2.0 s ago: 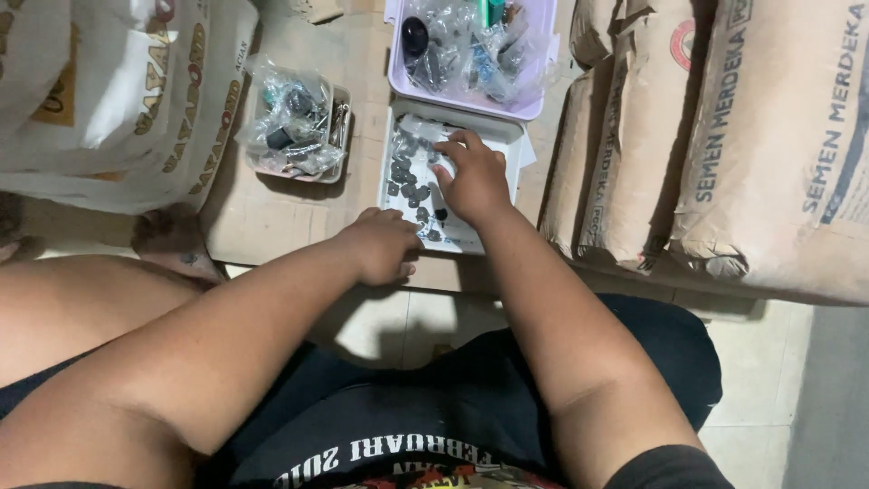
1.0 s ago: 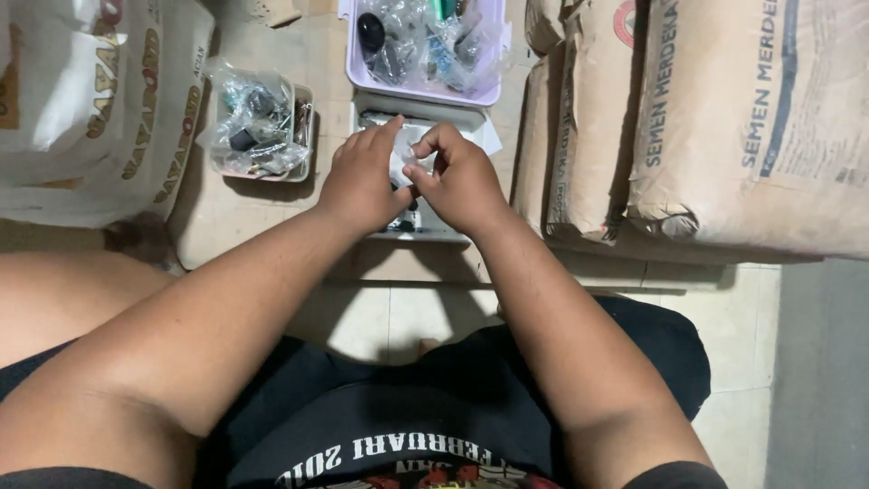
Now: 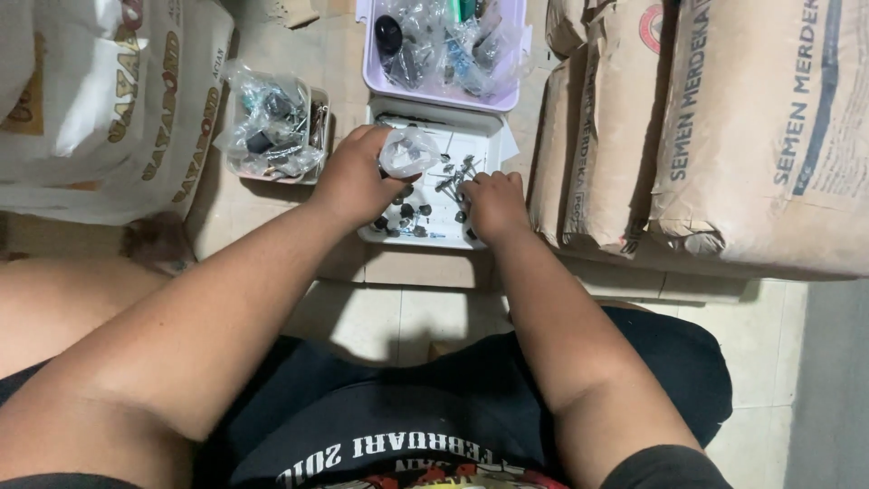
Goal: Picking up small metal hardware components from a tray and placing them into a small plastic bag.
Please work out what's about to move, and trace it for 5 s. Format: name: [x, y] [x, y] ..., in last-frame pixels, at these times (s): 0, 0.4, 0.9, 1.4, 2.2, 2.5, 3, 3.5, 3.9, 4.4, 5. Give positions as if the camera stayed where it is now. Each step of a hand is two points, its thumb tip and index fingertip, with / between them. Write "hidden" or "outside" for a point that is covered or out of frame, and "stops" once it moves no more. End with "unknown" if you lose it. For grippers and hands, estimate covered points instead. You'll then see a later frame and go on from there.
small clear plastic bag: [407, 152] [407, 151] [420, 154] [419, 155] [440, 153] [441, 145] [444, 155] [439, 154] [415, 148] [438, 145] [438, 146]
metal roofing nail: hidden hidden [452, 141] [421, 156] [408, 169] [429, 158] [416, 172] [430, 172] stops
left hand: [403, 179]/[398, 137] [405, 178]/[397, 139] [422, 184]/[412, 146] [415, 188]/[415, 135] [415, 144]/[420, 130] [415, 138]/[414, 126] [423, 147]/[424, 134] [422, 178]/[420, 115] [401, 148]/[401, 126] [421, 155]/[419, 137] [415, 160]/[415, 133]
right hand: [469, 198]/[465, 195] [471, 189]/[472, 187] [453, 133]/[467, 124] [452, 169]/[432, 162] [444, 184]/[436, 168] [444, 169]/[458, 132] [453, 165]/[462, 132] [444, 167]/[459, 130] [472, 164]/[476, 150] [463, 190]/[459, 195] [477, 180]/[475, 179]

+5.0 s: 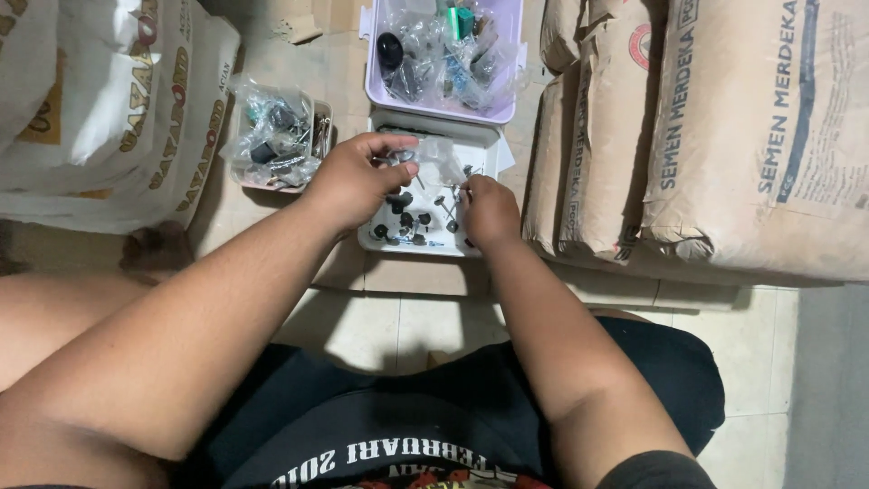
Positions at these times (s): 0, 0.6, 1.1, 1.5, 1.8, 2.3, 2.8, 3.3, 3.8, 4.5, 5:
small clear plastic bag: [430, 160] [431, 160] [434, 166] [439, 163] [437, 165] [427, 168] [412, 172] [429, 177] [427, 183] [381, 168] [369, 165]
metal roofing nail: [464, 192] [478, 152] [462, 164] [467, 167] [465, 167] [449, 167] hidden hidden hidden hidden hidden
left hand: [408, 174]/[408, 148] [412, 170]/[409, 144] [412, 161]/[417, 140] [429, 185]/[420, 138] [428, 187]/[424, 139] [420, 167]/[417, 137] [409, 160]/[410, 135] [423, 182]/[422, 149] [414, 194]/[416, 155] [370, 166]/[370, 141] [355, 154]/[357, 137]
right hand: [469, 193]/[468, 192] [503, 139]/[506, 133] [468, 164]/[470, 158] [488, 156]/[489, 157] [485, 157]/[488, 161] [455, 170]/[454, 167] [437, 184]/[431, 182] [452, 179]/[469, 156] [446, 186]/[451, 161] [458, 209]/[449, 193] [452, 205]/[444, 195]

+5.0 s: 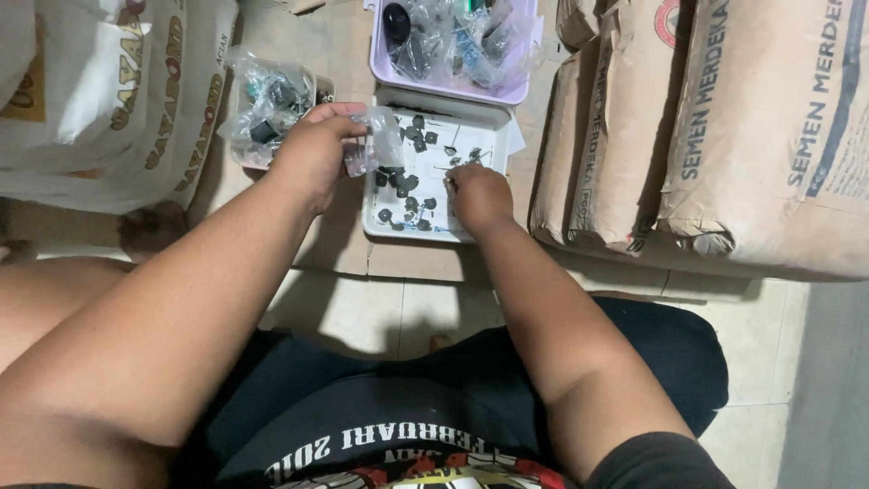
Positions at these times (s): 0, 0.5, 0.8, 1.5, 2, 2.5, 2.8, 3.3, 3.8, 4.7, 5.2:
small clear plastic bag: [375, 140] [404, 138] [425, 143] [425, 151] [420, 144] [399, 140] [397, 135] [415, 142] [432, 147] [438, 161] [436, 158]
metal roofing nail: [447, 177] [463, 118] [444, 140] hidden hidden hidden hidden hidden hidden hidden hidden
metal roofing nail: hidden hidden hidden hidden hidden [477, 181] [483, 175] [479, 155] [489, 153] [457, 167] hidden
left hand: [360, 128]/[363, 109] [389, 125]/[394, 106] [412, 134]/[415, 113] [424, 141]/[424, 114] [415, 161]/[407, 114] [402, 149]/[387, 113] [394, 140]/[383, 110] [409, 145]/[403, 116] [431, 158]/[421, 120] [443, 168]/[434, 128] [436, 170]/[429, 117]
right hand: [459, 184]/[451, 174] [481, 111]/[493, 101] [457, 138]/[469, 125] [455, 157]/[441, 143] [487, 123]/[500, 103] [495, 184]/[491, 173] [507, 185]/[501, 185] [495, 149]/[495, 144] [514, 139]/[515, 137] [469, 163]/[470, 160] [470, 173]/[452, 157]

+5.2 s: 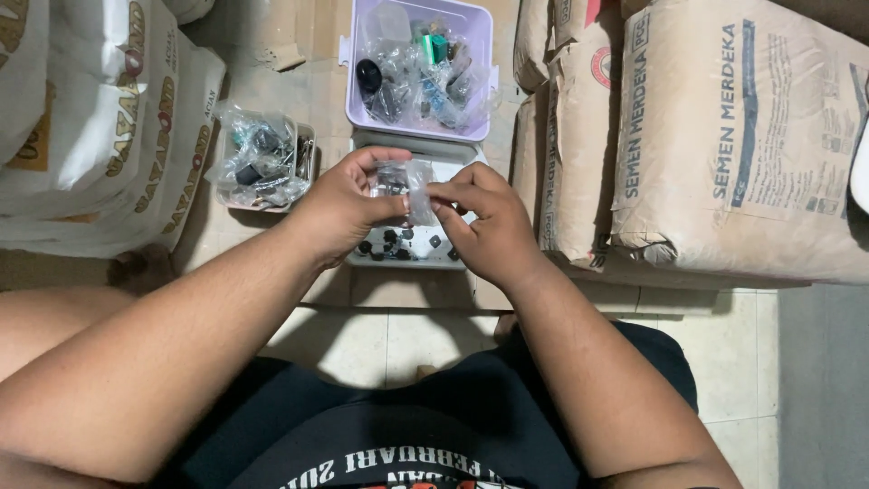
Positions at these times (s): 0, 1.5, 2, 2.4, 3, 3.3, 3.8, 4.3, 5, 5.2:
small clear plastic bag: [409, 192] [426, 203] [421, 205] [427, 211] [422, 212] [416, 209] [418, 205] [410, 201] [409, 207] [402, 200]
left hand: [410, 202]/[401, 157] [404, 201]/[404, 167] [399, 209]/[396, 178] [409, 222]/[414, 179] [405, 237]/[416, 164] [424, 256]/[429, 168] [417, 244]/[418, 174] [401, 228]/[412, 169] [393, 229]/[408, 176] [392, 223]/[400, 174]
right hand: [440, 202]/[422, 189] [442, 206]/[446, 174] [436, 213]/[438, 183] [435, 210]/[437, 179] [430, 209]/[430, 178] [429, 202]/[430, 175] [438, 196]/[446, 193] [439, 199]/[419, 194] [423, 209]/[421, 192] [425, 200]/[423, 192]

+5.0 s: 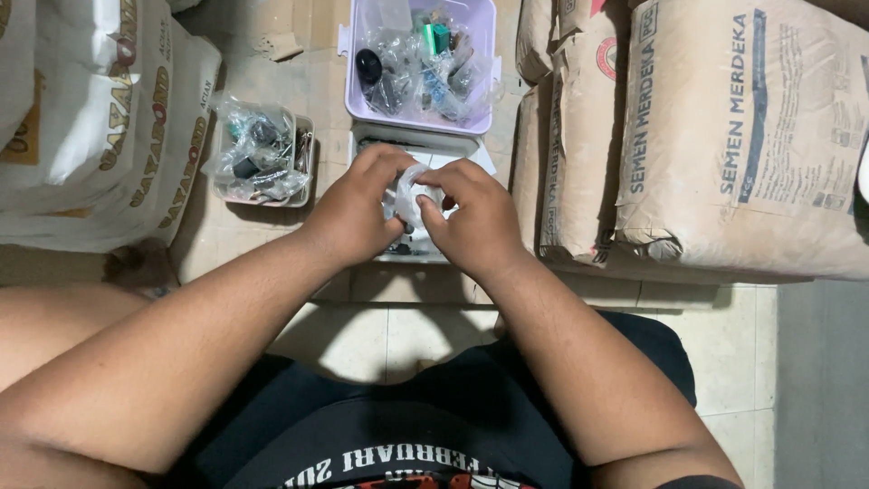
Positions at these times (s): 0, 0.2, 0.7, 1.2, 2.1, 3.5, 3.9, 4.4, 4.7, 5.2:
small clear plastic bag: [411, 197] [404, 190] [376, 161] [384, 167] [400, 173] [402, 179] [402, 180] [398, 185] [408, 182] [415, 185]
metal roofing nail: hidden hidden [434, 202] [438, 203] [431, 163] [410, 168] [408, 174] hidden hidden hidden
left hand: [395, 220]/[411, 166] [393, 214]/[403, 163] [374, 186]/[362, 139] [387, 188]/[377, 142] [404, 209]/[386, 157] [405, 216]/[397, 158] [407, 216]/[399, 157] [410, 219]/[405, 159] [408, 215]/[402, 157] [393, 190]/[401, 160]
right hand: [426, 199]/[423, 182] [428, 191]/[426, 182] [462, 210]/[453, 197] [460, 220]/[446, 213] [440, 158]/[455, 148] [423, 174]/[421, 162] [418, 181]/[420, 170] [410, 191]/[410, 182] [427, 185]/[420, 166] [442, 179]/[435, 176]

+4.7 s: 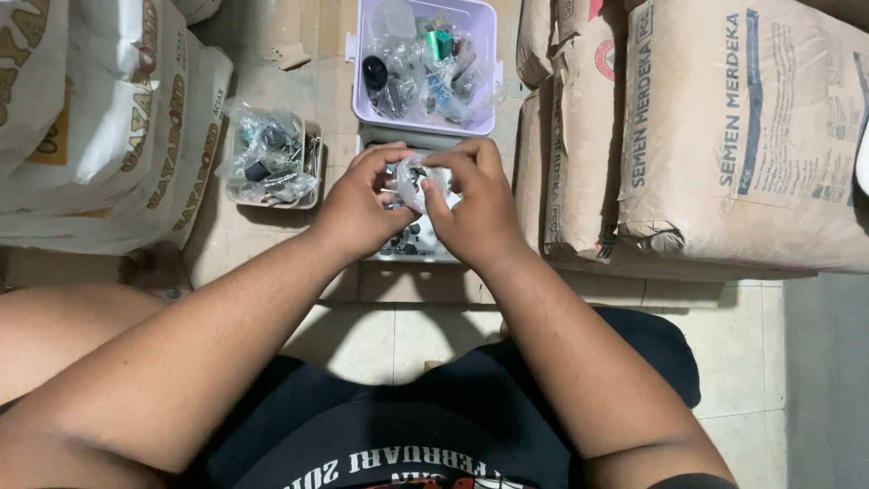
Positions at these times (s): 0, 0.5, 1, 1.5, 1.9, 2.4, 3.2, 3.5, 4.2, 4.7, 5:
small clear plastic bag: [414, 182] [420, 185] [417, 186] [418, 195] [413, 189] [404, 197] [383, 177] [381, 182] [386, 187] [394, 188] [402, 196]
metal roofing nail: hidden hidden hidden hidden hidden hidden [429, 201] [429, 201] [429, 213] [436, 157] [422, 179]
left hand: [414, 214]/[407, 158] [399, 190]/[407, 162] [404, 182]/[399, 150] [406, 217]/[410, 160] [409, 232]/[411, 161] [408, 219]/[406, 164] [393, 202]/[379, 161] [391, 207]/[376, 168] [397, 210]/[382, 169] [398, 212]/[388, 171] [406, 226]/[398, 178]
right hand: [432, 184]/[426, 165] [446, 179]/[440, 176] [437, 207]/[434, 164] [428, 207]/[420, 180] [426, 195]/[416, 184] [405, 205]/[409, 179] [448, 224]/[447, 205] [451, 211]/[446, 196] [450, 205]/[442, 196] [457, 150]/[458, 142] [442, 168]/[439, 159]

